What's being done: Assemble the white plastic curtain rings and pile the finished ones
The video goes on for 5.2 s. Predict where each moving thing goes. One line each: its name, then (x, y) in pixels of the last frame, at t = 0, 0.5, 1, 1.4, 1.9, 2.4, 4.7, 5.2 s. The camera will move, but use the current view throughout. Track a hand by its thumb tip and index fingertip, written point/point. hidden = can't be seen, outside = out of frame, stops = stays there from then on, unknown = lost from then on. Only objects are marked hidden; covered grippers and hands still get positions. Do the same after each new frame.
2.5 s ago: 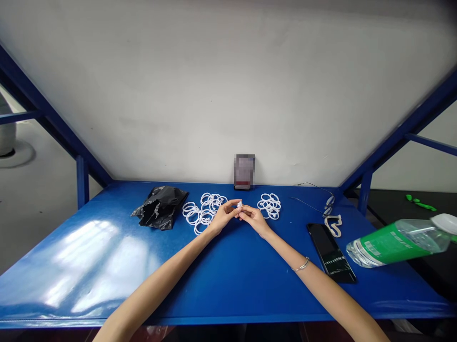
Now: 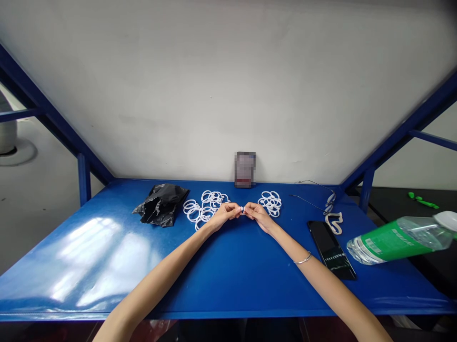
right hand: (244, 208)/(244, 213) (243, 209)/(243, 214) (244, 210)/(244, 214) (243, 210)/(243, 215) (243, 211)/(244, 211) (243, 211)/(244, 211) (248, 205)/(248, 205) (248, 205)/(248, 206)

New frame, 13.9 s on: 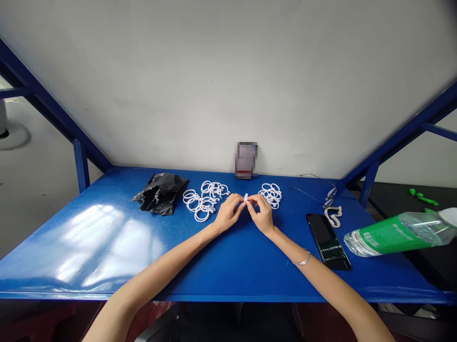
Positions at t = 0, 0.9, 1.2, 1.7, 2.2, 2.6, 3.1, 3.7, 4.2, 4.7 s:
left hand: (245, 204)/(247, 204) (244, 203)/(247, 205) (245, 201)/(245, 209) (244, 200)/(241, 209) (245, 203)/(241, 210) (246, 205)/(240, 212) (246, 205)/(239, 213) (246, 205)/(238, 212) (246, 204)/(241, 211) (245, 201)/(243, 200)

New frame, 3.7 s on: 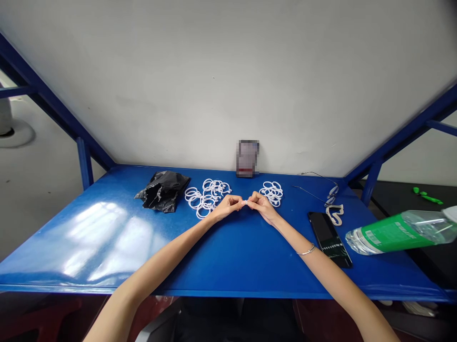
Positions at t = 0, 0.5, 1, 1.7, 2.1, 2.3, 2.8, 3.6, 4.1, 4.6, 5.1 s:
left hand: (247, 202)/(240, 210) (247, 202)/(242, 209) (246, 198)/(244, 198) (246, 198)/(245, 199) stops
right hand: (247, 202)/(254, 204) (247, 201)/(252, 203) (247, 200)/(244, 198) (247, 199)/(247, 197) (247, 199)/(246, 199) (247, 198)/(246, 199) (249, 199)/(246, 200) (249, 200)/(246, 202) (249, 200)/(246, 200) stops

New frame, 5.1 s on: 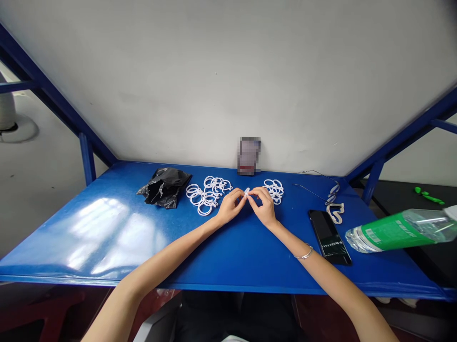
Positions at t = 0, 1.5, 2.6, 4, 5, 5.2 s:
white plastic curtain ring: (247, 193) (244, 199) (275, 186) hidden hidden hidden
bunch of white curtain rings: (218, 185) (218, 185) (219, 186) (240, 198) stops
left hand: (247, 197)/(247, 200) (244, 196)/(245, 197) (228, 196)/(237, 187) (243, 206)/(252, 186) (254, 208)/(249, 184) (253, 204)/(246, 183)
right hand: (250, 196)/(248, 195) (249, 196)/(246, 197) (275, 184)/(273, 184) (254, 192)/(250, 192) (258, 189)/(254, 190) (254, 193)/(250, 193)

